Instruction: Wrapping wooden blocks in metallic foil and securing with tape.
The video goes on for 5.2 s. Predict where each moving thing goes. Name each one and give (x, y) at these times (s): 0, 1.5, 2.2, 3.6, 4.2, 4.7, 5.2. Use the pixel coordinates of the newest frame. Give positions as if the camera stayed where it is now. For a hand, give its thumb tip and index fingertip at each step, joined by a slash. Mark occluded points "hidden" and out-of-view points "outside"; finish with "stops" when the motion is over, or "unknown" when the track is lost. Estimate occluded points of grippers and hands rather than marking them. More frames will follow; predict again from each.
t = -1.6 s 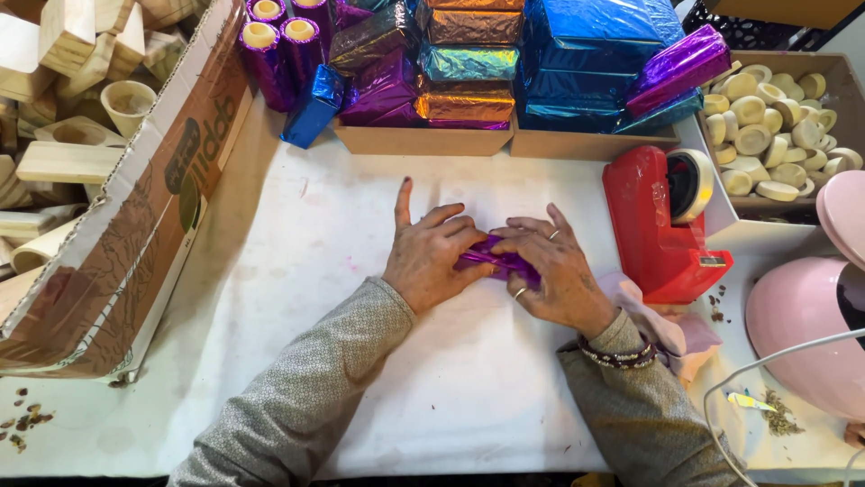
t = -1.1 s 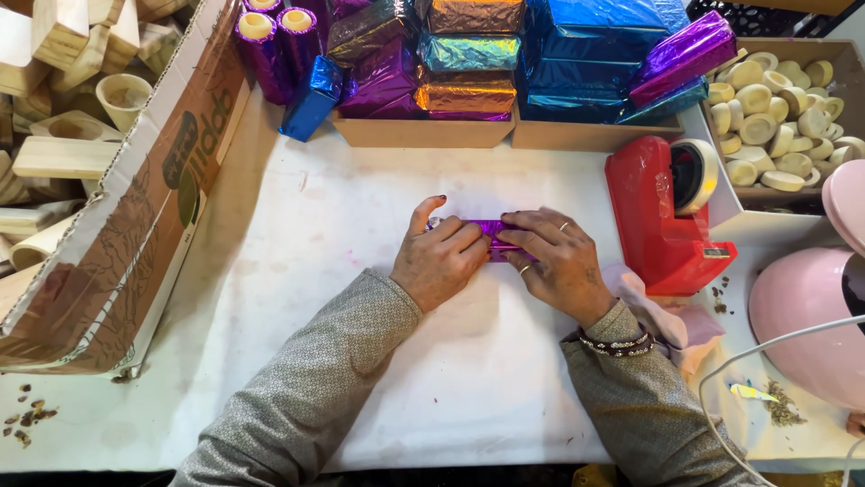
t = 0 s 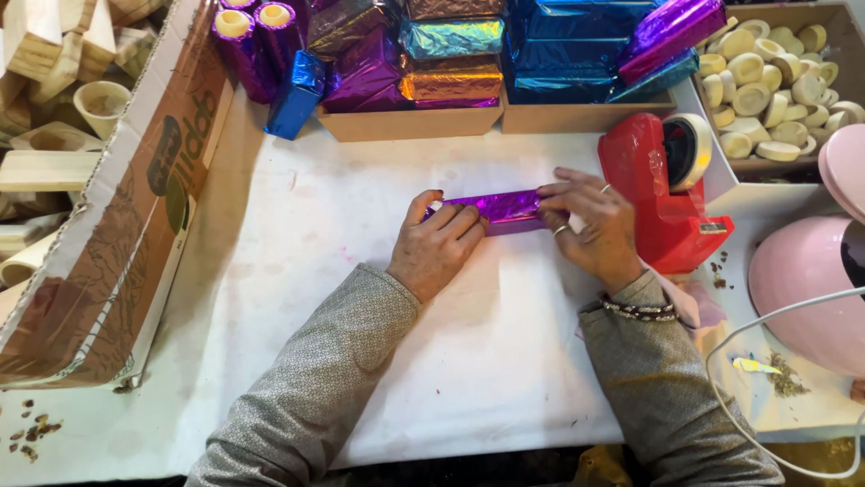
right hand: (546, 214)/(543, 205) (661, 210)/(666, 200) (702, 213)/(695, 213) (720, 242)/(722, 239) (734, 232)/(712, 246) (719, 243)/(709, 249) (715, 259)/(707, 268)

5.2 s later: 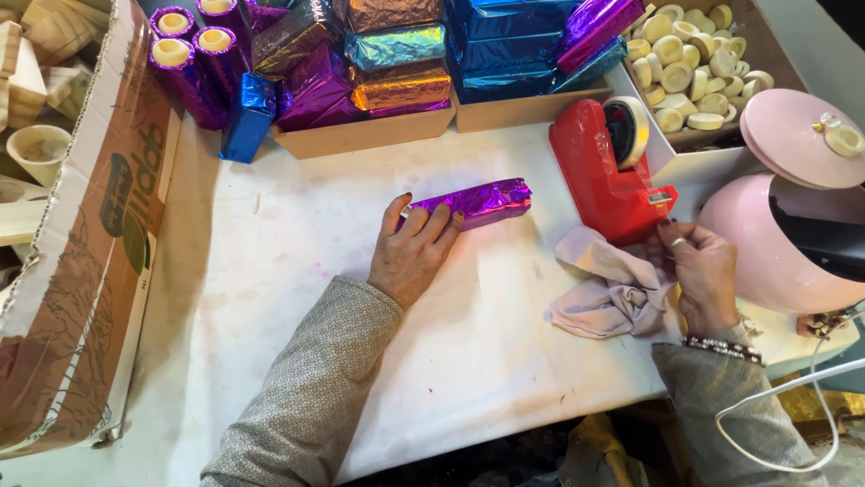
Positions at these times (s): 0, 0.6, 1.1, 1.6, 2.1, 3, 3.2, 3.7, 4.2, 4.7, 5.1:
purple foil-wrapped wooden block: (468, 207) (468, 206) (468, 206) (467, 207) (469, 204) (470, 202) (469, 201) (465, 207) (478, 202) (477, 180) (503, 171)
strip of clear tape: hidden hidden (663, 217) (482, 217) (475, 217) (478, 213) (479, 213) hidden hidden hidden hidden
left hand: (440, 236)/(453, 213) (439, 235)/(453, 214) (440, 235)/(453, 213) (442, 235)/(456, 213) (445, 235)/(454, 214) (444, 235)/(457, 209) (443, 235)/(457, 209) (448, 230)/(462, 201) (455, 236)/(434, 176) (457, 216)/(436, 185) (434, 205)/(429, 197)
right hand: (666, 223)/(661, 233) (665, 207)/(659, 217) (666, 222)/(659, 230) (500, 214)/(492, 224) (485, 216)/(477, 226) (487, 224)/(485, 229) (483, 222)/(494, 232) (511, 172)/(515, 161) (543, 158)/(524, 157) (503, 201)/(494, 176) (530, 173)/(515, 172)

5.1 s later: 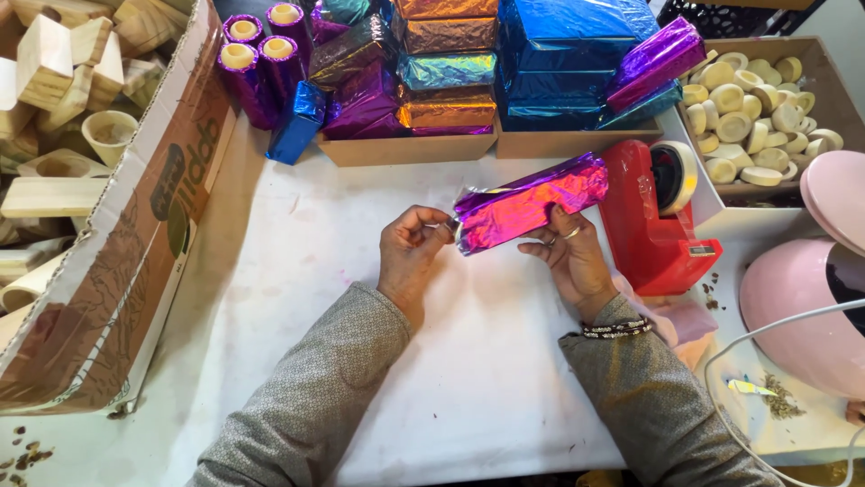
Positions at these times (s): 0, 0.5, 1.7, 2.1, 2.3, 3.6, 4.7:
purple foil-wrapped wooden block: (530, 204) (537, 204) (537, 216) (532, 219) (535, 217) (517, 217) (490, 238)
left hand: (455, 230)/(452, 222) (475, 258)/(476, 232) (469, 263)/(462, 214) (469, 258)/(467, 249) (473, 260)/(470, 261) (467, 249)/(463, 235) (481, 262)/(471, 234)
right hand: (556, 210)/(543, 207) (563, 210)/(549, 204) (573, 208)/(554, 199) (561, 213)/(544, 209) (566, 212)/(549, 207) (544, 227)/(537, 213) (501, 262)/(536, 228)

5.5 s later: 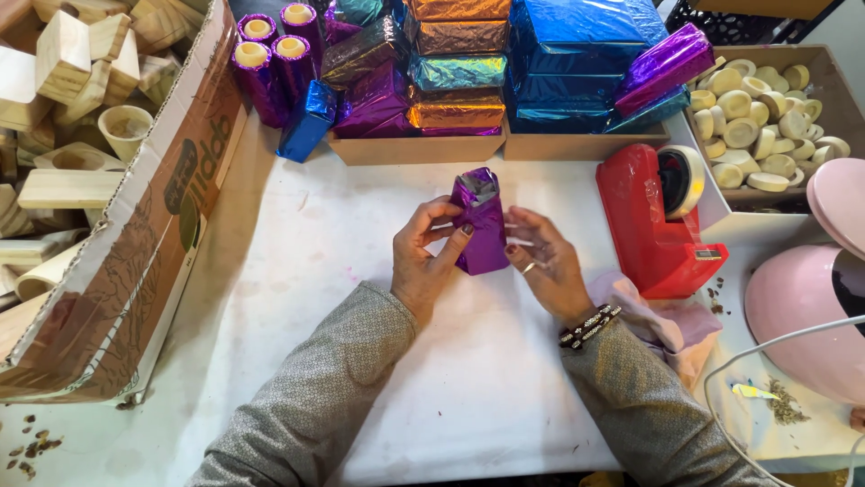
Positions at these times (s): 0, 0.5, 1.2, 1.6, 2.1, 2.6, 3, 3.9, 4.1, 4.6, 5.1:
purple foil-wrapped wooden block: (478, 223) (479, 228) (512, 244) (500, 238) (470, 221) (500, 229) (500, 236) (497, 247) stops
left hand: (470, 232)/(462, 212) (465, 227)/(456, 208) (489, 253)/(482, 219) (485, 243)/(471, 210) (482, 243)/(447, 198) (493, 257)/(459, 224) (494, 257)/(479, 231) (506, 259)/(485, 220) (504, 264)/(499, 215) (502, 260)/(508, 243) (495, 254)/(502, 236)
right hand: (510, 249)/(515, 210) (509, 249)/(502, 225) (545, 241)/(505, 244) (533, 236)/(499, 242) (524, 249)/(532, 227) (521, 244)/(525, 220) (525, 248)/(530, 228) (525, 252)/(530, 233) (529, 257)/(530, 215) (523, 253)/(523, 242) (517, 251)/(514, 238)

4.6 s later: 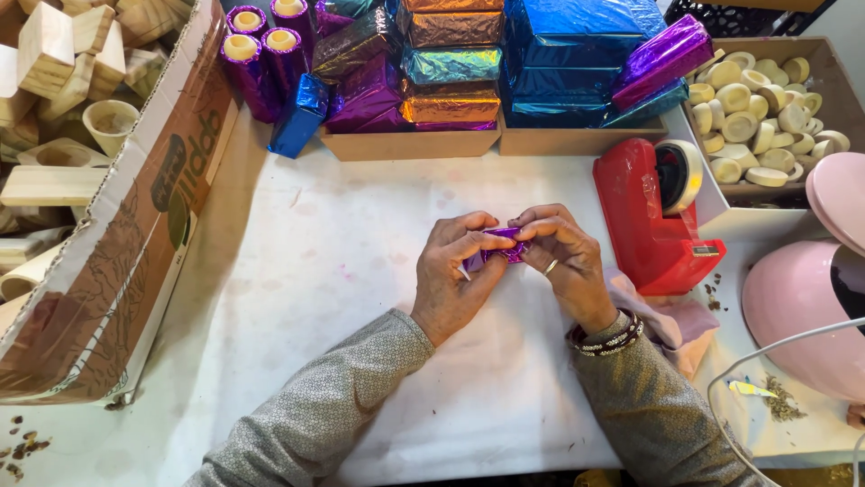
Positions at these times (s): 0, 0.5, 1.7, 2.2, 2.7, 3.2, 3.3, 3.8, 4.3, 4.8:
strip of clear tape: hidden hidden hidden hidden hidden (705, 214) (704, 216) (702, 250) (723, 264) (712, 260)
left hand: (500, 259)/(507, 242) (493, 253)/(500, 235) (484, 254)/(503, 242) stops
right hand: (522, 252)/(522, 241) (516, 250)/(512, 236) (516, 250)/(521, 239) (730, 249)/(734, 241) (710, 243)/(712, 243) (720, 225)/(711, 227) (720, 228)/(713, 229) (721, 253)/(734, 248) (737, 270)/(730, 276) (723, 268)/(711, 274)

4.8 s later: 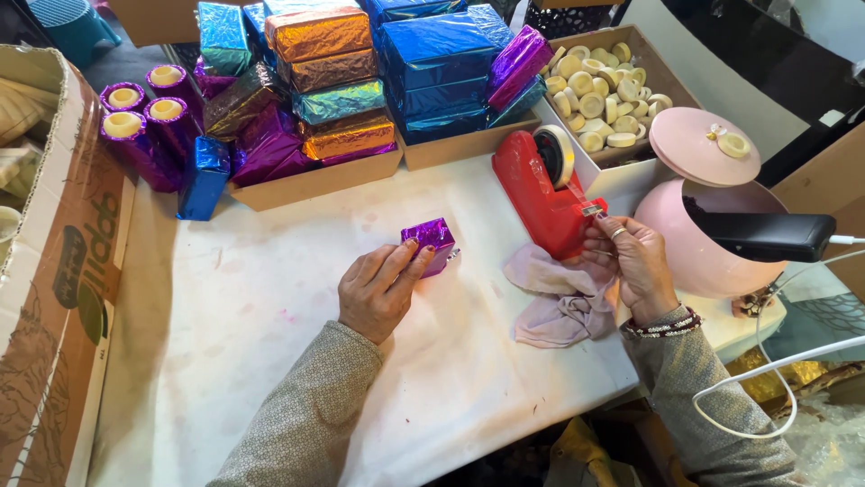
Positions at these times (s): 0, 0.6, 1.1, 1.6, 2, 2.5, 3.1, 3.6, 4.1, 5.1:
strip of clear tape: (596, 214) (596, 216) (596, 220) (579, 228) (435, 236) (431, 241) (432, 239) (430, 226) (425, 238) (428, 236)
left hand: (410, 264)/(426, 246) (409, 261)/(424, 245) (410, 260)/(426, 242) (409, 260)/(421, 245) (404, 266)/(419, 247) (406, 264)/(418, 248) (407, 264)/(412, 243) (405, 263)/(411, 244) (406, 260)/(413, 245) (405, 257)/(408, 233)
right hand: (605, 218)/(598, 225) (605, 221)/(598, 227) (603, 224)/(598, 232) (589, 228)/(583, 237) (451, 236)/(448, 245) (438, 237)/(440, 247) (439, 235)/(444, 250) (442, 220)/(445, 235) (437, 236)/(441, 252) (429, 242)/(430, 262)

